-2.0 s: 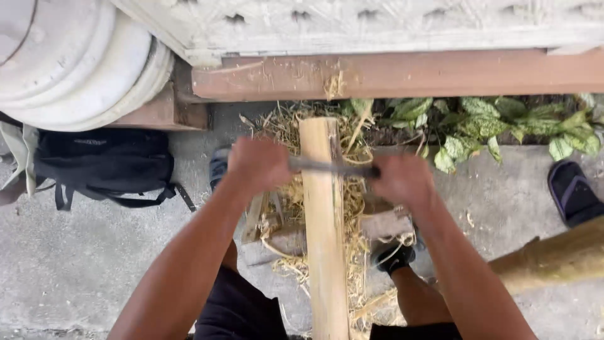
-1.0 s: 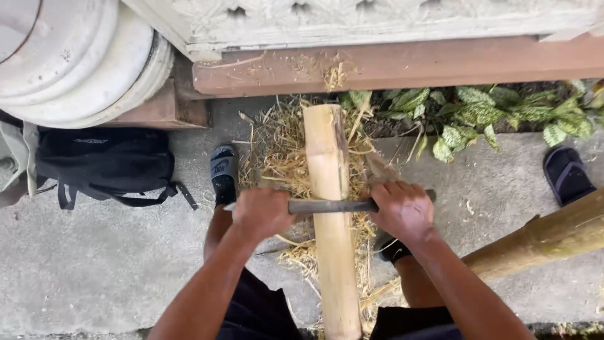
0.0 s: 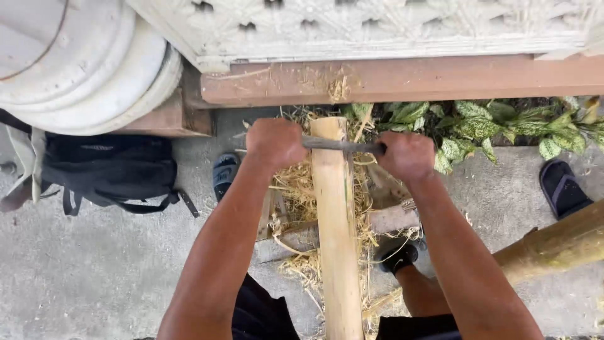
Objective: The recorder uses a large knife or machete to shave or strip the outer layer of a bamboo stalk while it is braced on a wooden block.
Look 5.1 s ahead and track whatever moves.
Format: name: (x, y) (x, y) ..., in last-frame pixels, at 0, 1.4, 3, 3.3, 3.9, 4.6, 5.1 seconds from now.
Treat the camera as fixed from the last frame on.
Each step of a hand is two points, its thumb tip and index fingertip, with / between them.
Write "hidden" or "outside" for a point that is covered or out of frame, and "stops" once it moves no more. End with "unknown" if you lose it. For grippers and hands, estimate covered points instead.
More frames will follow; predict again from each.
machete with dark handle: (340, 145) (328, 156) (330, 148) (326, 129) (324, 103) (327, 134) (332, 247)
left hand: (297, 146)/(289, 141) (291, 167)/(279, 161) (285, 137)/(277, 138) (286, 123)/(273, 123) (288, 140)/(271, 140) (287, 137)/(279, 132) (296, 241)/(282, 238)
right hand: (374, 139)/(382, 139) (370, 156)/(374, 154) (373, 144)/(383, 154) (371, 128)/(378, 134) (361, 117)/(373, 120) (365, 139)/(378, 145) (372, 248)/(379, 250)

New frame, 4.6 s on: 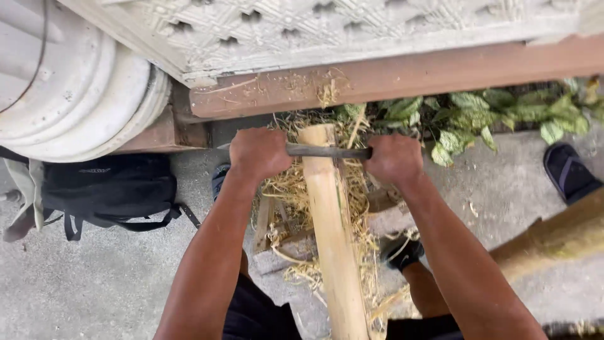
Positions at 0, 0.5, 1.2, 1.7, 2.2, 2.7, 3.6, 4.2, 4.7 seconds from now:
machete with dark handle: (325, 152) (340, 265) (331, 177) (339, 299) (339, 236) (330, 157) (345, 242) (328, 193) (335, 222)
left hand: (285, 159)/(277, 155) (303, 262)/(289, 260) (289, 184)/(282, 180) (302, 301)/(293, 295) (304, 243)/(290, 241) (295, 167)/(283, 161) (307, 252)/(292, 247) (292, 204)/(281, 202) (294, 229)/(285, 224)
right hand: (363, 154)/(377, 159) (381, 263)/(388, 265) (374, 172)/(383, 178) (376, 299)/(385, 300) (381, 243)/(380, 235) (370, 164)/(382, 167) (384, 246)/(395, 254) (368, 193)/(382, 196) (379, 213)/(388, 219)

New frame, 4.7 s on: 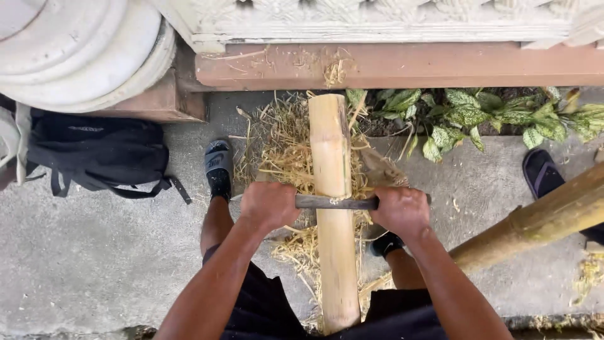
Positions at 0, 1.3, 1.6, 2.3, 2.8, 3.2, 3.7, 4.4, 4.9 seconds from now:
machete with dark handle: (333, 203) (326, 138) (330, 210) (338, 212) (336, 152) (333, 153) (331, 151) (331, 140) (330, 152)
left hand: (293, 207)/(284, 202) (289, 140)/(275, 147) (292, 201)/(275, 205) (305, 220)/(289, 214) (299, 156)/(284, 156) (299, 161)/(285, 155) (296, 161)/(286, 154) (293, 144)/(283, 148) (297, 161)/(286, 159)
right hand: (375, 197)/(382, 203) (365, 139)/(378, 147) (369, 197)/(374, 195) (381, 210)/(388, 215) (371, 149)/(385, 156) (368, 152)/(380, 157) (364, 154)/(379, 158) (371, 150)/(383, 149) (366, 152)/(375, 154)

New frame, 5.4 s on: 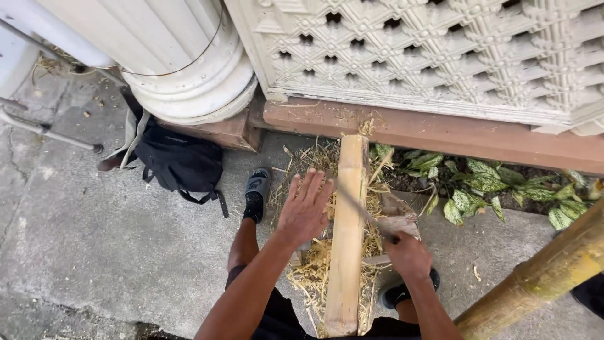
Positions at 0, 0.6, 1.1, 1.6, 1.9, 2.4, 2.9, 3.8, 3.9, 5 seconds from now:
machete with dark handle: (363, 212) (383, 166) (374, 167) (376, 166) (375, 166) (373, 167) (375, 165) (374, 163) (375, 165) (398, 153)
pale shaved bamboo stalk: (347, 234) (347, 234) (347, 234) (347, 234) (347, 234) (347, 234) (347, 234) (347, 234) (347, 234) (336, 218)
left hand: (325, 211)/(328, 180) (308, 193)/(293, 193) (305, 198)/(292, 206) (307, 195)/(295, 204) (307, 194)/(294, 204) (308, 196)/(296, 207) (307, 195)/(295, 204) (308, 195)/(295, 205) (307, 194)/(295, 207) (350, 255)/(329, 238)
right hand: (381, 237)/(383, 232) (387, 202)/(400, 205) (381, 199)/(389, 207) (382, 199)/(392, 202) (382, 199)/(392, 203) (382, 200)/(392, 204) (383, 200)/(394, 205) (382, 199)/(393, 202) (383, 197)/(390, 204) (403, 194)/(414, 203)

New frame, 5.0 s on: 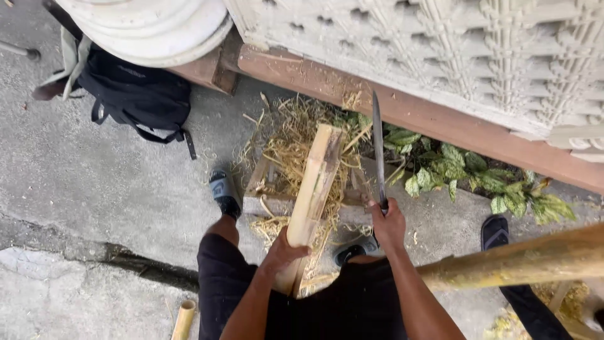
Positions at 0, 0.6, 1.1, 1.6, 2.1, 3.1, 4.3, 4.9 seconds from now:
machete with dark handle: (379, 161) (313, 207) (307, 236) (306, 231) (308, 243) (313, 197) (319, 168) (303, 246)
pale shaved bamboo stalk: (309, 208) (311, 212) (310, 221) (313, 224) (304, 212) stops
left hand: (313, 252)/(299, 225) (312, 260)/(297, 233) (309, 277)/(288, 250) (311, 276)/(287, 248) (283, 243)/(277, 229) (286, 173)/(275, 182) (288, 145)/(276, 156) (272, 224)/(264, 233)
right hand: (372, 203)/(380, 211) (327, 238)/(342, 237) (317, 267)/(334, 265) (315, 262)/(332, 265) (324, 271)/(341, 275) (325, 213)/(345, 218) (331, 181)/(355, 185) (317, 256)/(338, 260)

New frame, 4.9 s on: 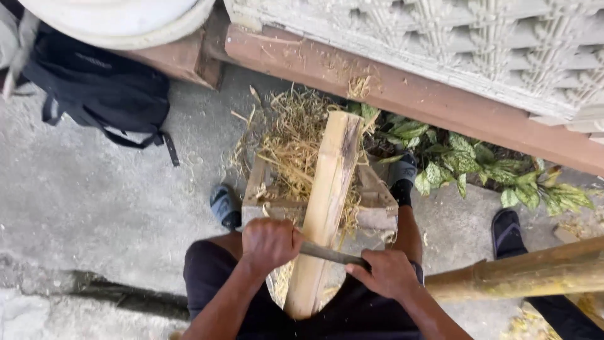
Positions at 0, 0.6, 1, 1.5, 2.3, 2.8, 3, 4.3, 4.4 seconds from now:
machete with dark handle: (330, 255) (336, 258) (337, 262) (340, 228) (343, 210) (336, 240) (343, 196) (354, 157) (349, 162)
left hand: (292, 230)/(283, 242) (297, 216)/(287, 231) (293, 226)/(287, 240) (307, 198)/(294, 212) (306, 176)/(294, 192) (297, 208)/(291, 216) (306, 162)/(293, 180) (317, 139)/(298, 158) (318, 128)/(300, 143)
right hand: (348, 266)/(370, 268) (352, 264)/(371, 263) (352, 273)/(378, 279) (357, 245)/(383, 249) (360, 223)/(385, 233) (355, 251)/(381, 260) (361, 212)/(374, 198) (368, 170)/(389, 185) (366, 172)/(388, 186)

